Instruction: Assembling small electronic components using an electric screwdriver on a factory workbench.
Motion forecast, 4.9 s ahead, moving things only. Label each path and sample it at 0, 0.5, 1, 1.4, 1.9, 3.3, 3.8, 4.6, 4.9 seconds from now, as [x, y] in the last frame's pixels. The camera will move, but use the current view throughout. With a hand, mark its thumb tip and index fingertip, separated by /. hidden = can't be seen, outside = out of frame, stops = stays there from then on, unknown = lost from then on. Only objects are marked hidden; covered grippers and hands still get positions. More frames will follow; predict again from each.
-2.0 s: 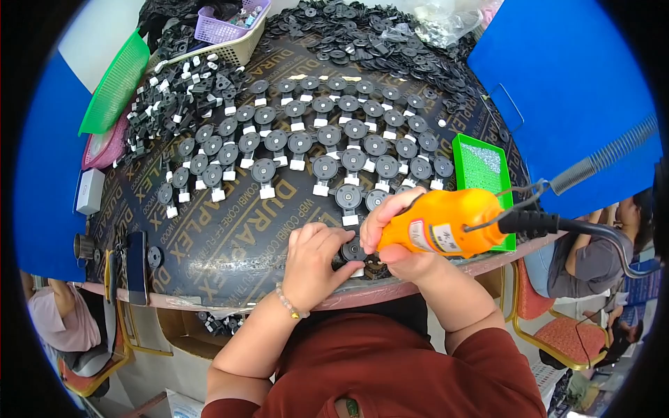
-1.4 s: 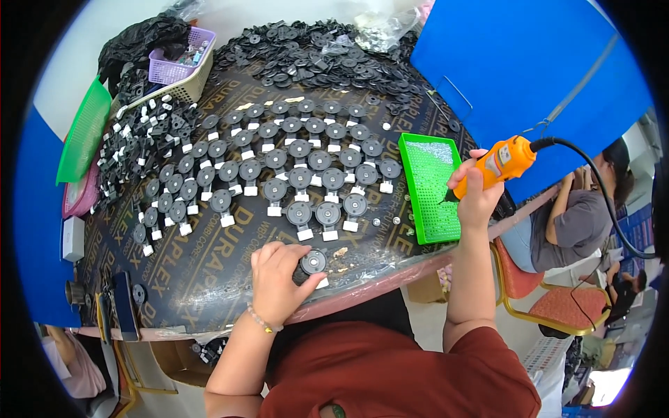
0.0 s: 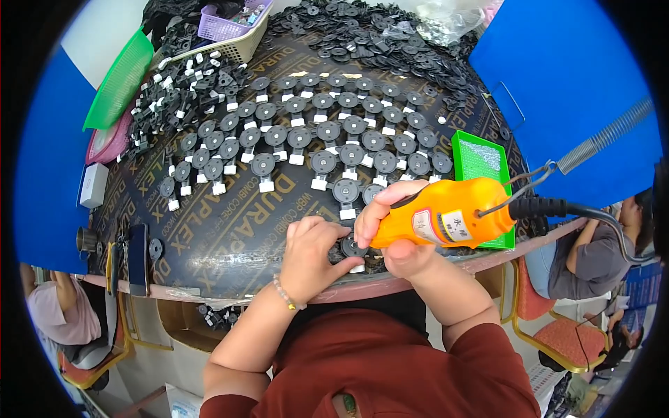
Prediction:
orange electric screwdriver: [439, 216] [439, 219] [412, 219] [457, 221] [370, 229] [474, 230] [443, 221] [539, 193] [540, 197]
black round component with white connector: [352, 248] [352, 248] [341, 255] [354, 248] [261, 264] [366, 246] [362, 252] [357, 242] [355, 243]
left hand: [356, 263]/[346, 233] [357, 262]/[347, 235] [354, 262]/[343, 240] [354, 262]/[350, 224] [263, 256]/[269, 245] [361, 266]/[358, 233] [368, 259]/[363, 234] [360, 256]/[354, 229] [357, 258]/[353, 228]
right hand: [398, 261]/[384, 195] [400, 268]/[383, 201] [355, 259]/[357, 212] [420, 265]/[396, 197] [320, 283]/[311, 227] [454, 262]/[425, 200] [383, 256]/[386, 210] [520, 185]/[523, 175] [519, 189]/[523, 180]

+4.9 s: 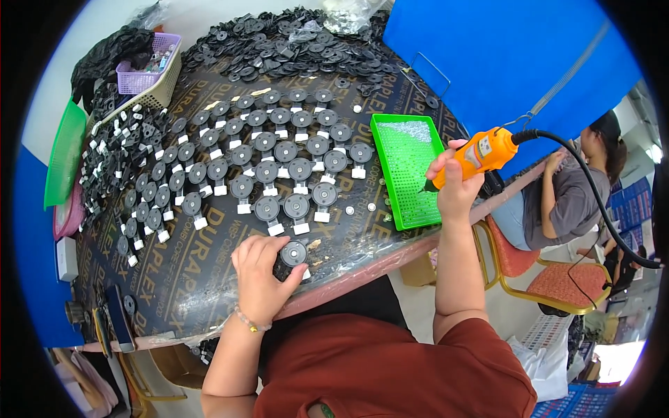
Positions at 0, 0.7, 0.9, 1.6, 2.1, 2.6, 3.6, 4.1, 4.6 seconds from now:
orange electric screwdriver: [476, 158] [455, 209] [374, 225] [340, 226] [404, 195] [459, 185] [473, 142] [434, 200] [332, 219]
black round component with white connector: [123, 246] [123, 246] [123, 246] [123, 246] [123, 246] [149, 265] [282, 257] [287, 257] [289, 256]
left hand: [300, 269]/[286, 242] [302, 269]/[288, 242] [303, 269]/[290, 241] [303, 269]/[288, 245] [131, 272]/[118, 264] [158, 271]/[139, 255] [290, 272]/[274, 244] [294, 269]/[280, 244] [298, 270]/[281, 245]
right hand: [448, 156]/[453, 144] [454, 242]/[418, 173] [341, 280]/[314, 212] [316, 260]/[295, 220] [415, 220]/[375, 160] [456, 206]/[437, 155] [449, 140]/[452, 128] [418, 237]/[388, 168] [299, 262]/[286, 208]

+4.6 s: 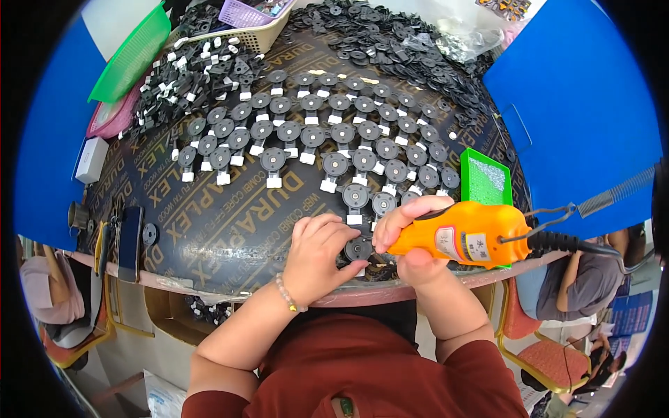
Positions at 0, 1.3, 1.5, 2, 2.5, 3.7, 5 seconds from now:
orange electric screwdriver: [460, 234] [542, 204] [553, 213] [468, 229] [442, 238] [552, 242] [528, 227]
left hand: [360, 265]/[356, 235] [361, 270]/[357, 233] [361, 269]/[355, 235] [363, 268]/[357, 237] [366, 267]/[358, 241] [359, 270]/[358, 235] [162, 232]/[152, 209]
right hand: [422, 263]/[409, 206] [529, 193]/[531, 185] [542, 204]/[543, 191] [427, 267]/[410, 201] [372, 273]/[382, 221] [554, 260]/[535, 206] [535, 243]/[511, 198]

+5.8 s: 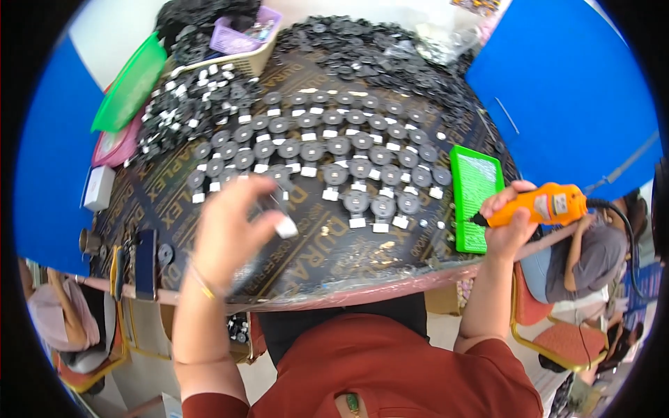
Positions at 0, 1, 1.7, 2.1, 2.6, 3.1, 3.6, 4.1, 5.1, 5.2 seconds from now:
orange electric screwdriver: [536, 207] [521, 165] [493, 228] [448, 218] [497, 190] [520, 166] [542, 181] [449, 225] [527, 160] [523, 161]
black round component with white connector: [270, 209] [361, 252] [364, 252] [364, 253] [365, 254] [366, 256] [367, 255] [364, 261] [367, 255] [367, 255]
left hand: [275, 219]/[267, 185] [365, 267]/[361, 237] [368, 265]/[365, 238] [370, 265]/[365, 238] [371, 267]/[365, 240] stops
right hand: [525, 214]/[518, 185] [503, 161]/[505, 155] [473, 257]/[449, 205] [407, 254]/[397, 206] [476, 211]/[455, 172] [502, 164]/[505, 155] [527, 177]/[524, 162] [403, 271]/[396, 211] [501, 159]/[504, 149] [506, 157]/[507, 151]

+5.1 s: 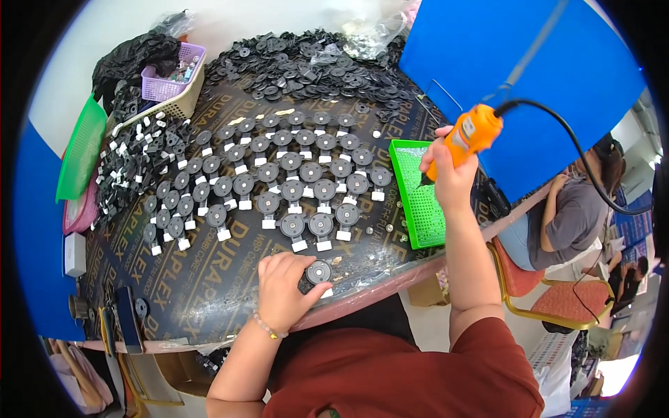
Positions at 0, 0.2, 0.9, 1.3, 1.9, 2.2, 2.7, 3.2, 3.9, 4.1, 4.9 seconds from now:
orange electric screwdriver: [465, 139] [466, 140] [478, 152] [487, 160] [467, 137] [464, 140] [481, 145] [411, 237] [388, 241] [381, 245] [457, 214]

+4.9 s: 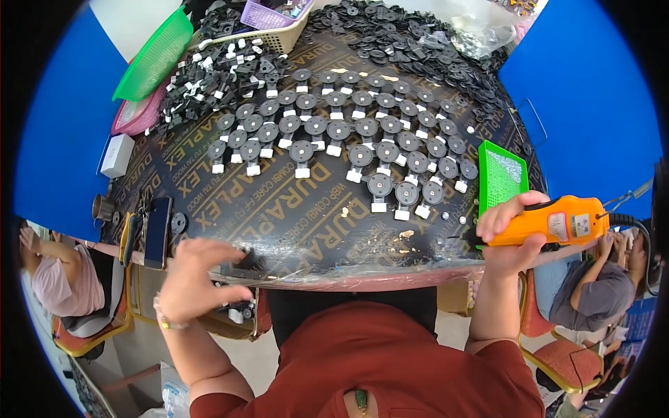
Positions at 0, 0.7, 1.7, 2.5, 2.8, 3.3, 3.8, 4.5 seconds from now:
orange electric screwdriver: [547, 223] [566, 187] [567, 187] [498, 211] [503, 215] [498, 217] [478, 207] [547, 160]
black round component with white connector: [301, 153] [319, 188] [384, 236] [389, 236] stops
left hand: [257, 295]/[246, 255] [320, 199]/[320, 176] [383, 253]/[380, 224] [388, 246]/[388, 221] [387, 244]/[387, 234] [384, 245]/[384, 236] [390, 251]/[388, 223] [390, 253]/[387, 223]
right hand: [547, 245]/[521, 195] [550, 181]/[549, 168] [554, 181]/[551, 164] [479, 245]/[450, 188] [485, 261]/[455, 195] [478, 257]/[448, 194] [431, 236]/[429, 194] [526, 156]/[532, 149]

